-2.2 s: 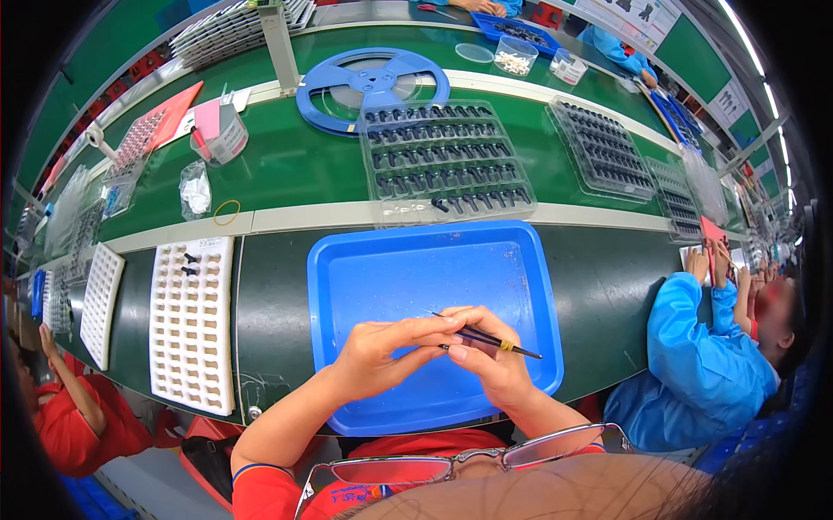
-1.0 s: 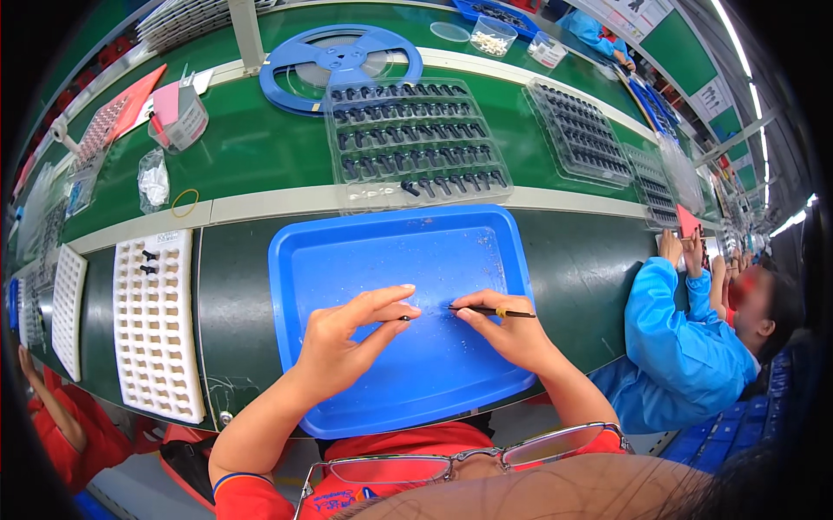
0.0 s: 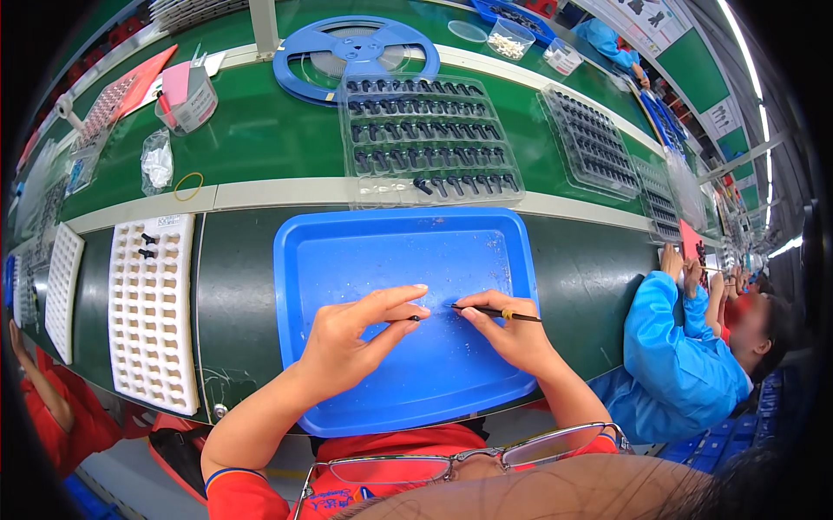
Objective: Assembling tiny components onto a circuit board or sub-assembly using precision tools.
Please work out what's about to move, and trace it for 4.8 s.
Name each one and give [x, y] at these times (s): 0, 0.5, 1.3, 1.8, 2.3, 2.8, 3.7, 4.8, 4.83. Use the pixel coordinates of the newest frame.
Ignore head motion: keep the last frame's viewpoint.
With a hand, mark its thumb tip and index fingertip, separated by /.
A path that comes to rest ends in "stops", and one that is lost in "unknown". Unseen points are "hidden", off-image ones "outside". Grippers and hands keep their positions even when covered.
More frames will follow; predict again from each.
black tweezers with yellow band: [493, 312] [483, 303] [499, 342] [488, 344] [490, 346] [491, 352] [469, 336] [549, 291] [550, 283]
black earbud shell: [412, 317] [412, 317] [412, 322] [412, 324] [414, 326] [414, 331] [427, 347] hidden hidden
right hand: [467, 312]/[461, 303] [460, 307]/[457, 300] [467, 339]/[460, 331] [457, 345]/[452, 332] [459, 349]/[452, 333] [463, 356]/[454, 339] [434, 348]/[434, 324] [515, 278]/[505, 267] [517, 269]/[507, 260]

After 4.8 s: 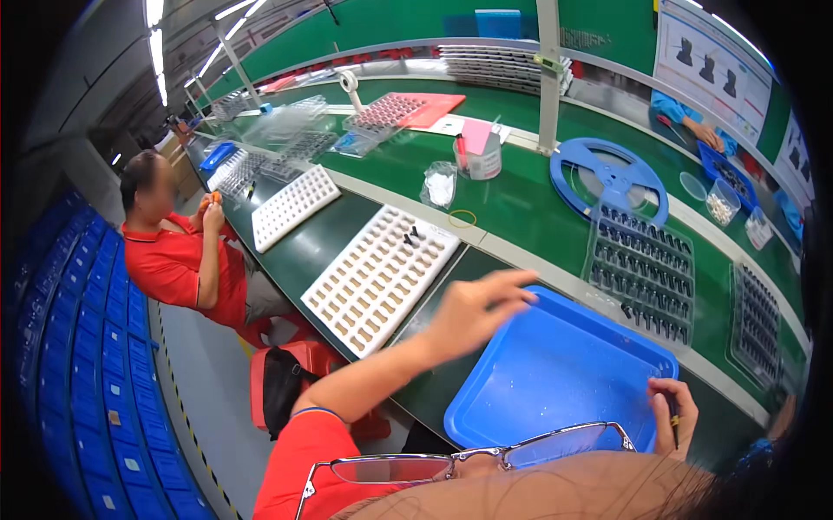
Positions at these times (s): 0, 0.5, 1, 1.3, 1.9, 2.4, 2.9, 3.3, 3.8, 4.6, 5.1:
black tweezers with yellow band: [674, 417] [682, 409] [675, 411] [668, 410] [662, 407] [673, 405] [655, 397] [660, 397] [659, 392] [657, 384] [633, 403]
black earbud shell: [627, 311] [627, 311] [627, 311] [627, 311] hidden hidden [581, 350] [563, 367] [563, 372] [563, 373] [571, 374]
left hand: [521, 309]/[532, 270] [396, 241]/[388, 223] [388, 252]/[382, 226] [460, 253]/[460, 228] [615, 305]/[624, 305] [616, 306]/[622, 305] [576, 357]/[583, 344] [559, 371]/[566, 365] [557, 374]/[565, 370] [557, 376]/[567, 371] [565, 381]/[580, 363]
right hand: [658, 395]/[655, 386] [675, 384]/[670, 379] [667, 385]/[666, 376] [661, 390]/[662, 381] [657, 388]/[662, 373] [661, 392]/[660, 381] [641, 389]/[637, 388] [640, 388]/[641, 384] unknown

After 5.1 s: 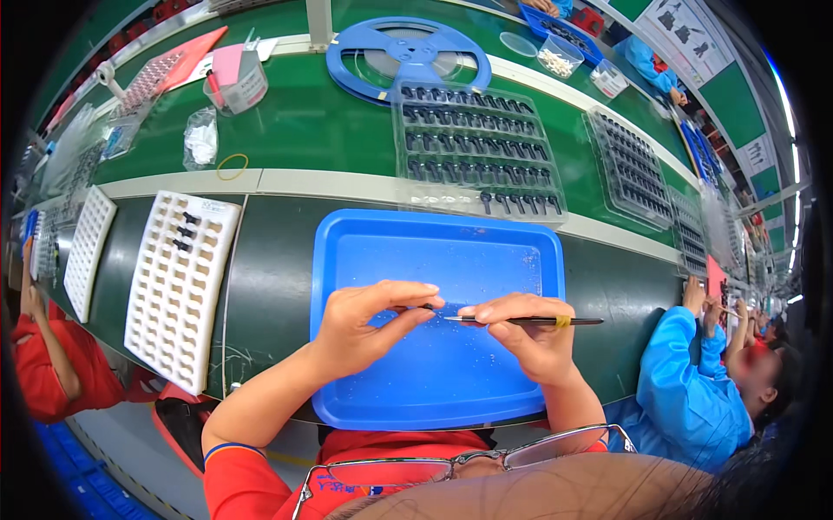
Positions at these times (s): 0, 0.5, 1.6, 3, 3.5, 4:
black tweezers with yellow band: [523, 320] [510, 320] [527, 302] [532, 283] [531, 284] [526, 287]
left hand: [423, 317]/[431, 292] [424, 322]/[437, 290] [421, 316]/[430, 309] stops
right hand: [489, 324]/[480, 314] [477, 326]/[468, 318] [498, 310]/[490, 291] [501, 283]/[498, 278] [500, 284]/[498, 278] [496, 287]/[493, 281]

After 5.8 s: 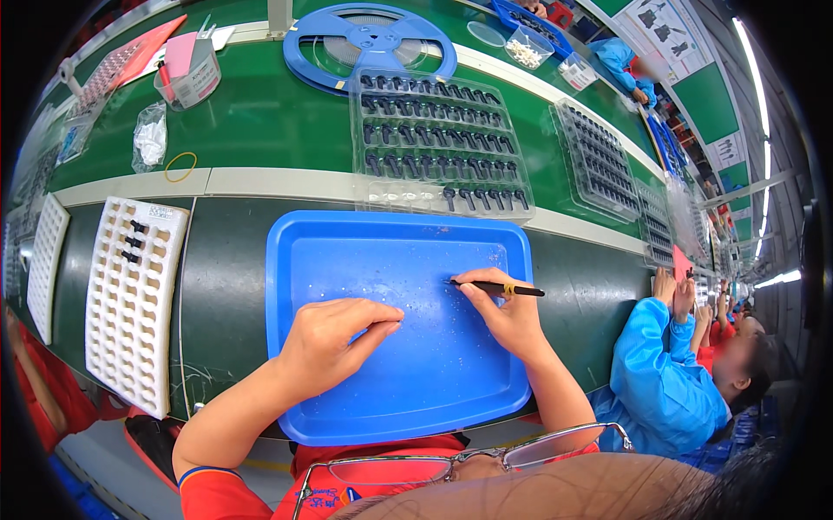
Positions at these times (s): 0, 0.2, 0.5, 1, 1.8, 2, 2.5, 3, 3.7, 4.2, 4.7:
black tweezers with yellow band: [496, 287] [496, 286] [495, 286] [492, 285] [486, 331] [477, 328] [477, 328] [491, 321] [496, 286] [488, 273] [486, 274]
black earbud shell: hidden hidden hidden hidden [399, 323] [397, 322] [399, 323] [393, 318] [386, 311] stops
right hand: [464, 288]/[460, 279] [465, 288]/[460, 278] [463, 287]/[459, 279] [462, 286]/[457, 278] [450, 334]/[442, 321] [443, 336]/[435, 321] [441, 335]/[433, 320] [454, 331]/[447, 309] [462, 292]/[458, 282] [455, 278]/[450, 269] [454, 278]/[449, 269]

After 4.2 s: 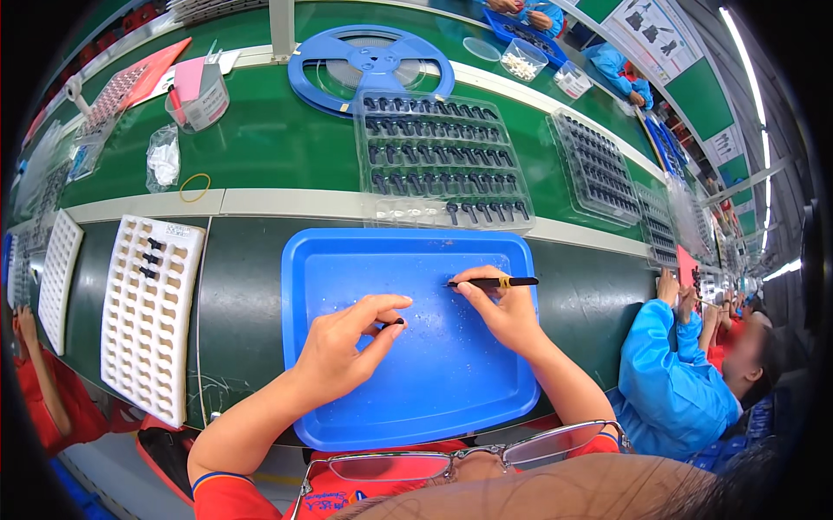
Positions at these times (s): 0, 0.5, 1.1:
black tweezers with yellow band: [492, 282] [490, 284] [473, 282]

